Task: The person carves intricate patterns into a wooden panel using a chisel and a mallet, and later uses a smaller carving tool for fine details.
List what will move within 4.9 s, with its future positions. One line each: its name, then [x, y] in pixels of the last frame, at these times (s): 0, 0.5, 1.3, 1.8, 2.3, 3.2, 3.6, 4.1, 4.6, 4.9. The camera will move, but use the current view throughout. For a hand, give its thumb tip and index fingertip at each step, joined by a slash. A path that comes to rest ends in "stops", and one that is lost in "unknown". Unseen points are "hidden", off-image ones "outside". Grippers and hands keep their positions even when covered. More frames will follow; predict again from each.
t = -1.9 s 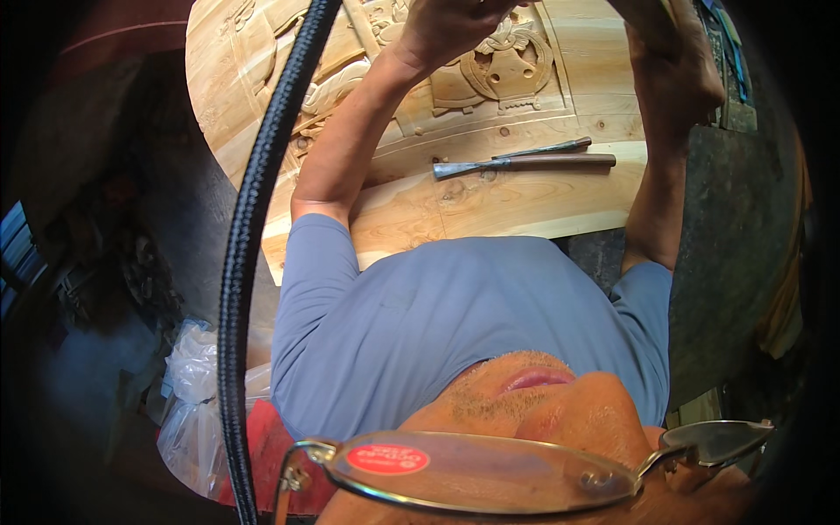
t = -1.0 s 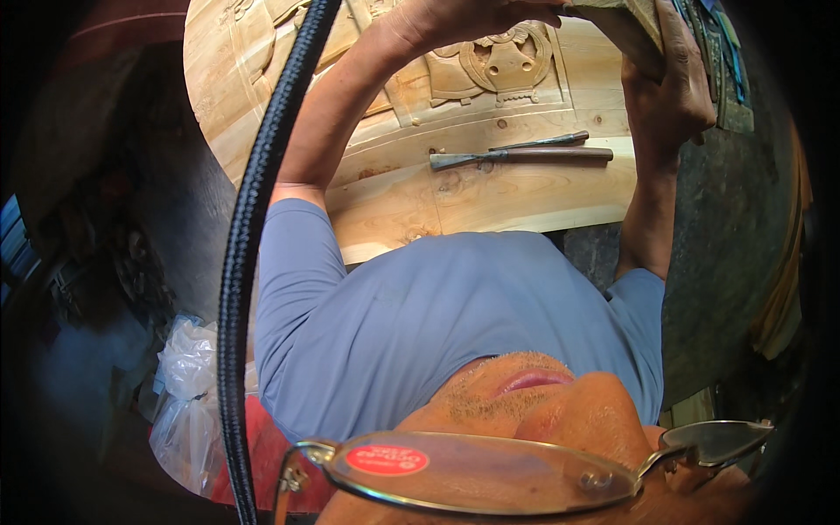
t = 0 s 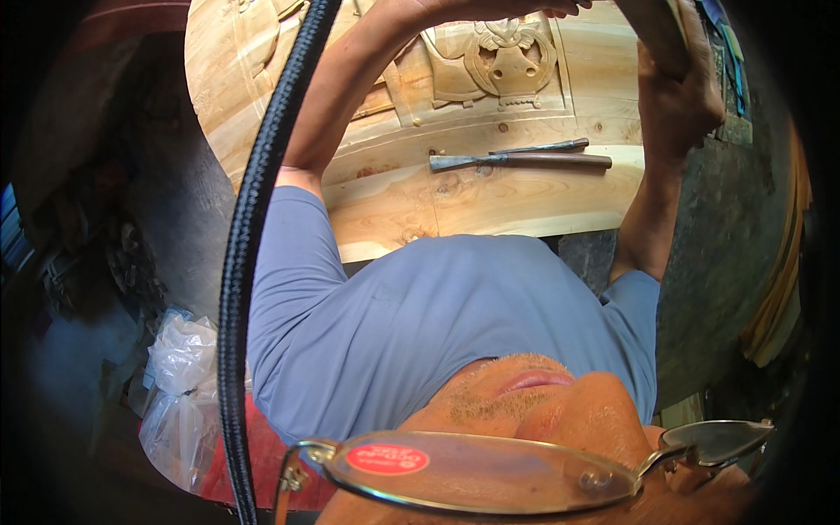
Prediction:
wooden mallet: [654, 26] [639, 23] [649, 37] [648, 36] [707, 126] [639, 86] [655, 90] [622, 89] [614, 99] [641, 146]
thin chisel with dark handle: hidden hidden hidden hidden [602, 93] [594, 71] [598, 67] [595, 73] [591, 80] [589, 84]
left hand: [567, 8]/[572, 3] [569, 9]/[581, 5] outside outside [564, 69]/[575, 60] [566, 67]/[581, 49] [557, 59]/[584, 45] [556, 63]/[578, 48] [556, 72]/[574, 55] [555, 71]/[571, 55]
right hand: [663, 37]/outside [639, 35]/[662, 8] [658, 43]/[685, 17] [655, 43]/[676, 10] [664, 104]/[723, 116] [639, 93]/[679, 77] [642, 90]/[697, 85] [630, 90]/[659, 76] [629, 95]/[655, 88] [629, 113]/[685, 125]

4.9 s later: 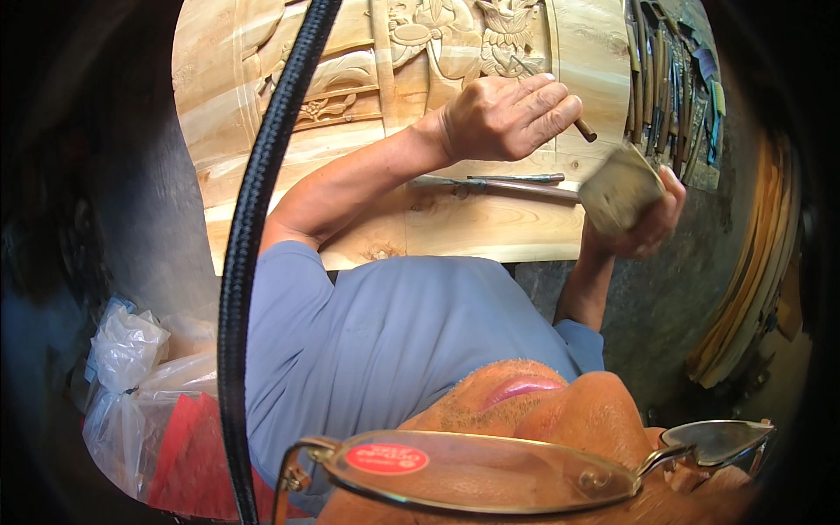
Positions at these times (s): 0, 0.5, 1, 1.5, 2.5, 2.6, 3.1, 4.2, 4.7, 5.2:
wooden mallet: [621, 192] [607, 140] [605, 114] [594, 88] [660, 147] [654, 142] [626, 128] [572, 141] [601, 79] [598, 77]
thin chisel with dark handle: [583, 129] [578, 110] [552, 65] [522, 24] [472, 22] [466, 22] [524, 63] hidden [515, 59] hidden
left hand: [552, 111]/[573, 100] [552, 100]/[572, 88] [520, 51]/[545, 47] [503, 32]/[521, 26] [492, 35]/[485, 29] [489, 37]/[482, 31] [522, 64]/[521, 53] [518, 92]/[538, 79] [523, 67]/[529, 54] [525, 57]/[535, 52]
right hand: [613, 159]/[667, 180] [603, 141]/[650, 134] [644, 114]/[687, 119] [634, 108]/[666, 101] [616, 122]/[663, 138] [612, 123]/[657, 137] [616, 127]/[679, 133] [608, 143]/[617, 127] [635, 113]/[659, 97] [628, 98]/[665, 86]

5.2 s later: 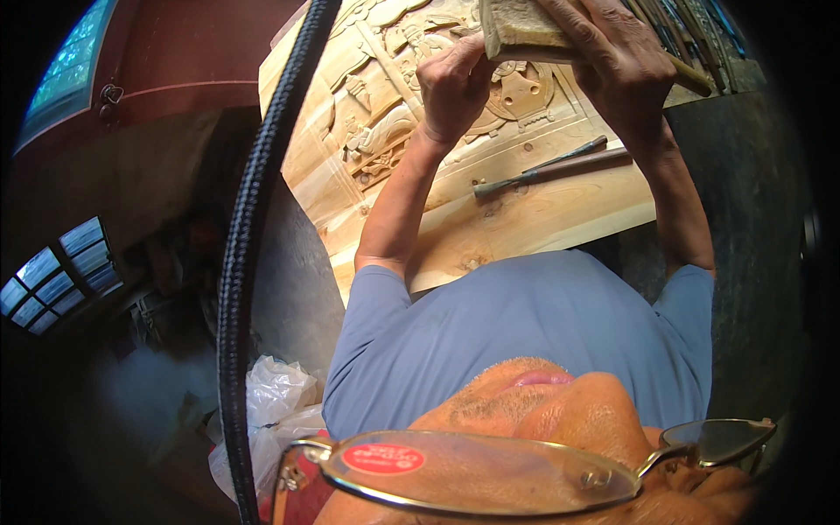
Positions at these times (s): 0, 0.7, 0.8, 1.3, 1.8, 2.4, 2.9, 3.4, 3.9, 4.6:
wooden mallet: [530, 29] [539, 20] [536, 20] [568, 17] [549, 42] [546, 84] [525, 77] stops
thin chisel with dark handle: hidden hidden hidden [524, 39] [375, 82] [516, 85] hidden hidden hidden hidden
left hand: [497, 53]/[497, 44] [504, 43]/[509, 32] [508, 46]/[516, 34] [514, 50]/[528, 38] [396, 82]/[385, 70] [519, 98]/[504, 67] [522, 95]/[524, 85] [518, 98]/[522, 86] [514, 91]/[520, 79] [513, 98]/[514, 75]
right hand: [559, 26]/outside [581, 19]/outside [583, 25]/outside [601, 19]/outside [564, 54]/[550, 19] [539, 92]/[531, 71] unknown

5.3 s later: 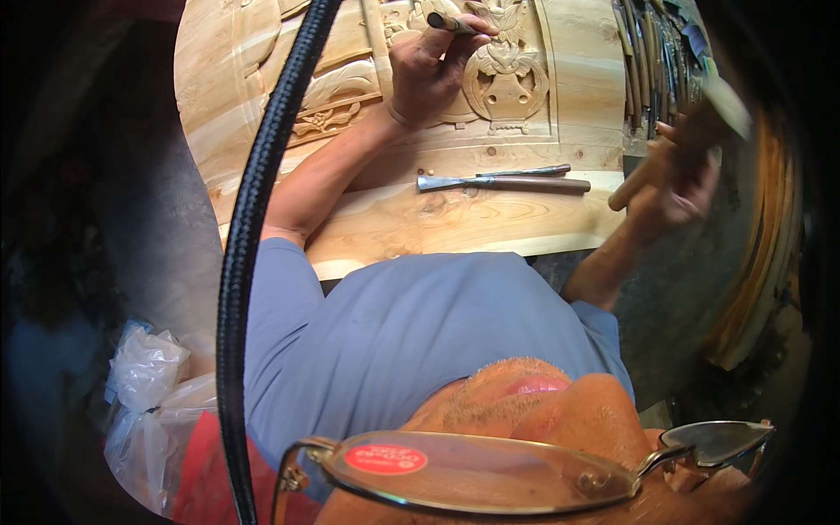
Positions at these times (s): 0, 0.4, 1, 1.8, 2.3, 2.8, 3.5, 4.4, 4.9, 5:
wooden mallet: [702, 129] [699, 174] [665, 150] [634, 110] [554, 92] [540, 103] [548, 119] [574, 149] [587, 144] [588, 138]
small carving chisel with olive-brown handle: [449, 24] [439, 25] [429, 33] [505, 61] hidden hidden hidden hidden hidden hidden
left hand: [484, 37]/[486, 27] [479, 42]/[478, 33] [470, 47]/[477, 41] [496, 63]/[497, 62] [505, 75]/[512, 68] [505, 89]/[518, 72] [508, 95]/[524, 83] [530, 121]/[549, 107] [537, 115]/[555, 103] [538, 106]/[560, 97]
right hand: [661, 144]/[694, 127] [727, 225]/[686, 123] [683, 170]/[643, 107] [603, 112]/[668, 95] [582, 104]/[587, 56] [566, 104]/[582, 67] [566, 115]/[589, 92] [577, 132]/[622, 131] [576, 135]/[633, 130] [576, 129]/[634, 124]

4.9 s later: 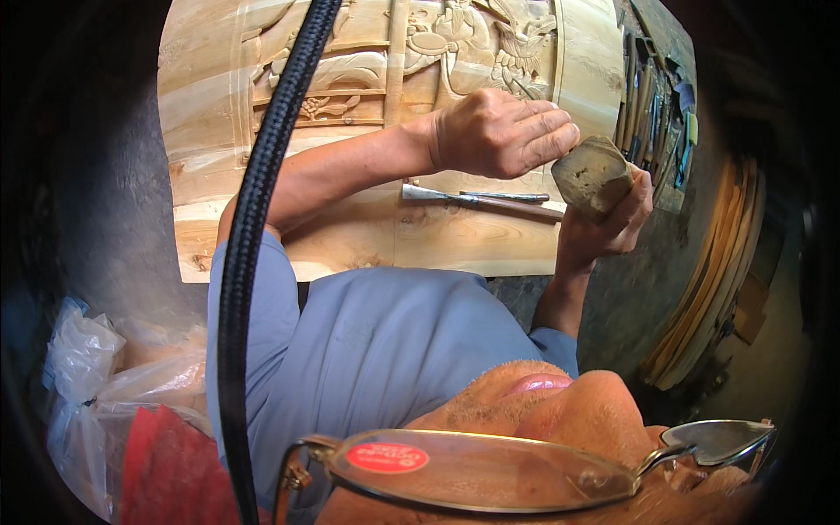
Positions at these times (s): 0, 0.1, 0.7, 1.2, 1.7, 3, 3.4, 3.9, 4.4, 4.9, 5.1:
wooden mallet: [593, 177] [596, 172] [633, 152] [686, 202] [684, 203] [679, 194] [602, 51] [552, 32] [559, 45] [544, 34] [598, 42]
small carving chisel with olive-brown handle: hidden hidden [566, 94] [528, 67] [489, 35] [499, 42] [485, 39] hidden hidden hidden [503, 37]
left hand: [549, 139]/[572, 131] [552, 130]/[578, 125] [549, 101]/[564, 84] [522, 77]/[525, 65] [493, 59]/[495, 44] [506, 52]/[511, 44] [511, 62]/[502, 52] [522, 73]/[515, 54] [513, 68]/[519, 57] [502, 55]/[508, 42] [509, 54]/[513, 44]
right hand: [581, 167]/[645, 170] [582, 161]/[647, 165] [601, 140]/[672, 136] [659, 163]/[681, 171] [645, 152]/[691, 166] [633, 145]/[670, 145] [625, 56]/[664, 12] [595, 31]/outside [611, 32]/outside [584, 23]/outside [610, 14]/outside

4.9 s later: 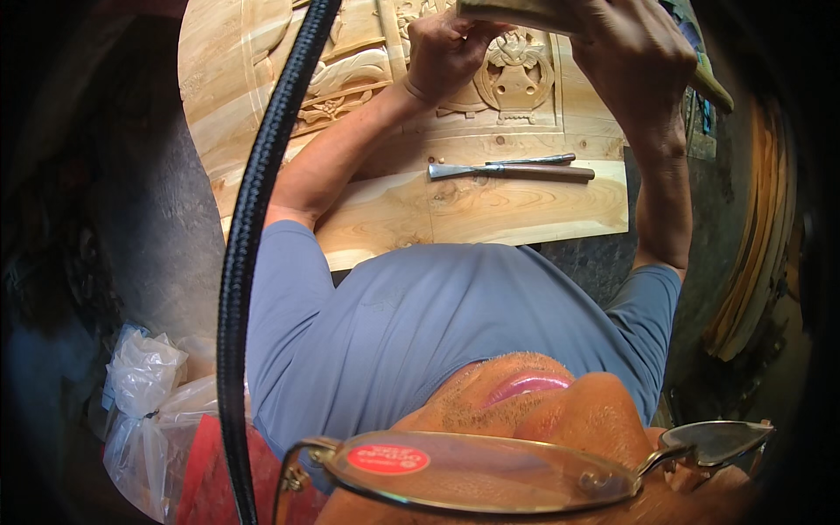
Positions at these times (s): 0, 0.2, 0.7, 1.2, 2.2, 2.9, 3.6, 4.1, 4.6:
wooden mallet: [525, 12] [582, 14] [558, 16] [652, 40] [595, 38] [722, 181] [718, 163] stops
small carving chisel with olive-brown handle: hidden [491, 9] [517, 12] [544, 16] hidden hidden hidden [470, 2] [471, 4]
left hand: [495, 26]/[498, 13] [501, 25]/[502, 14] [512, 35]/[518, 12] [518, 44]/[532, 11] [512, 42]/[536, 18] outside outside stops
right hand: outside outside [608, 7]/outside unknown

